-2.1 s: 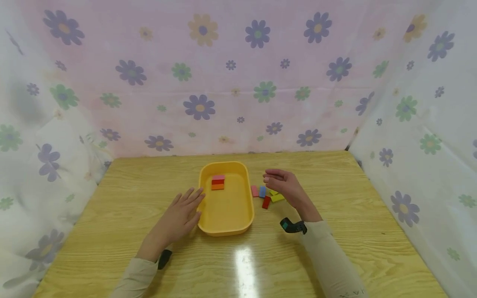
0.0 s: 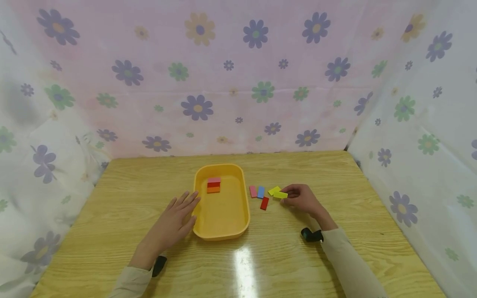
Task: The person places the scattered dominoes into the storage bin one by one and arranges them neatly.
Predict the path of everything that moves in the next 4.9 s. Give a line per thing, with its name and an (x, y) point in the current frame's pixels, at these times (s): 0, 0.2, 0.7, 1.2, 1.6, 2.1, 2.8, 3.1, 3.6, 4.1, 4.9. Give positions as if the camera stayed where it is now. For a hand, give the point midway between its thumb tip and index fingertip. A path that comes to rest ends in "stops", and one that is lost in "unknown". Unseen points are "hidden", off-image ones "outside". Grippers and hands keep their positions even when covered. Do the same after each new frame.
yellow domino: (281, 195) (280, 193) (273, 195) (258, 201) (249, 202) (233, 196) (211, 188) (211, 194) stops
right hand: (277, 197) (276, 196) (271, 195) (256, 199) (247, 199) (231, 190) (209, 182) (208, 189) (214, 190) stops

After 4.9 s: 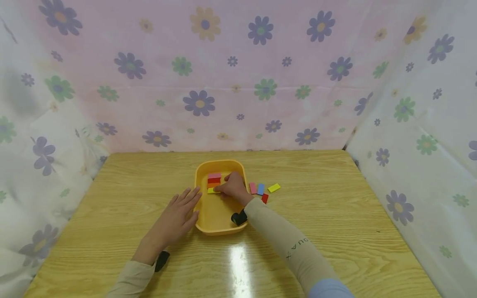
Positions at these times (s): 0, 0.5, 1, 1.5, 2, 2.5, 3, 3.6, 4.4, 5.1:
yellow domino: (274, 188) (274, 188) (274, 188) (274, 188) (274, 188) (274, 188) (274, 188) (274, 189) (277, 179) (280, 176)
right hand: (215, 184) (215, 185) (214, 174) (249, 166) (272, 181) (274, 184) (274, 185) (273, 189) (275, 182) (278, 179)

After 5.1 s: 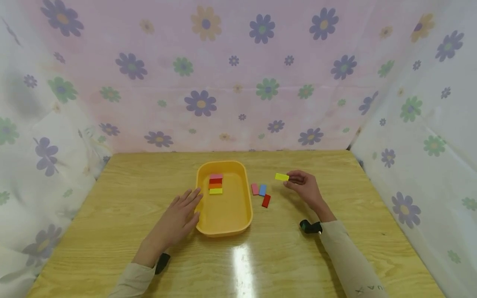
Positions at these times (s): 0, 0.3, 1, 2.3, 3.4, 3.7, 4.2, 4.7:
yellow domino: (282, 177) (282, 178) (277, 182) (248, 190) (215, 191) (215, 196) stops
right hand: (280, 180) (280, 181) (277, 182) (248, 188) (213, 185) (218, 189) stops

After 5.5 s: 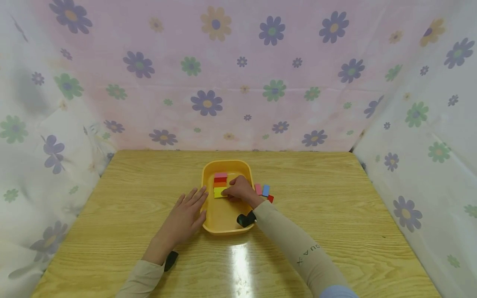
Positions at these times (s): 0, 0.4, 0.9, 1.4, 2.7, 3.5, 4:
right hand: (221, 190) (221, 191) (222, 192) (223, 193) (265, 199) (269, 202) (270, 206)

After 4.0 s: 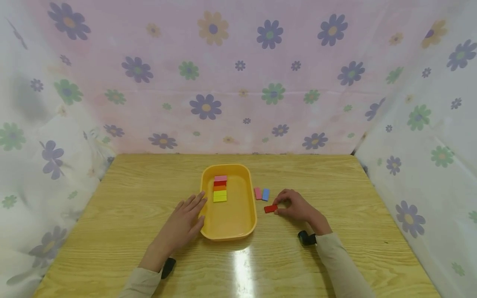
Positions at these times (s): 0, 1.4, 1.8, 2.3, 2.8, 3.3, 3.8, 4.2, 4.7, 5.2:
red domino: (271, 209) (273, 193) (267, 195) (265, 196) (259, 200) (251, 206) (244, 209) (238, 208) (229, 203) (218, 203)
right hand: (269, 210) (269, 196) (264, 197) (262, 198) (259, 201) (252, 203) (246, 204) (241, 203) (232, 197) (219, 197)

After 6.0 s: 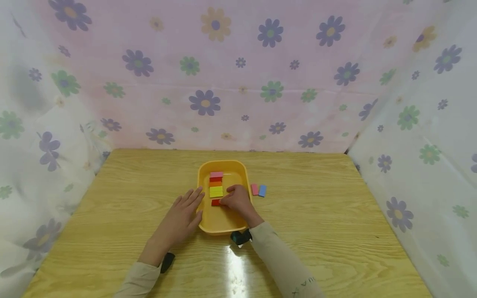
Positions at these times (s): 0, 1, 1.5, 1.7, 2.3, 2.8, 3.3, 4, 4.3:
right hand: (218, 197) (217, 195) (218, 194) (218, 192) (232, 181) (261, 184) (258, 191) (261, 198) (261, 197)

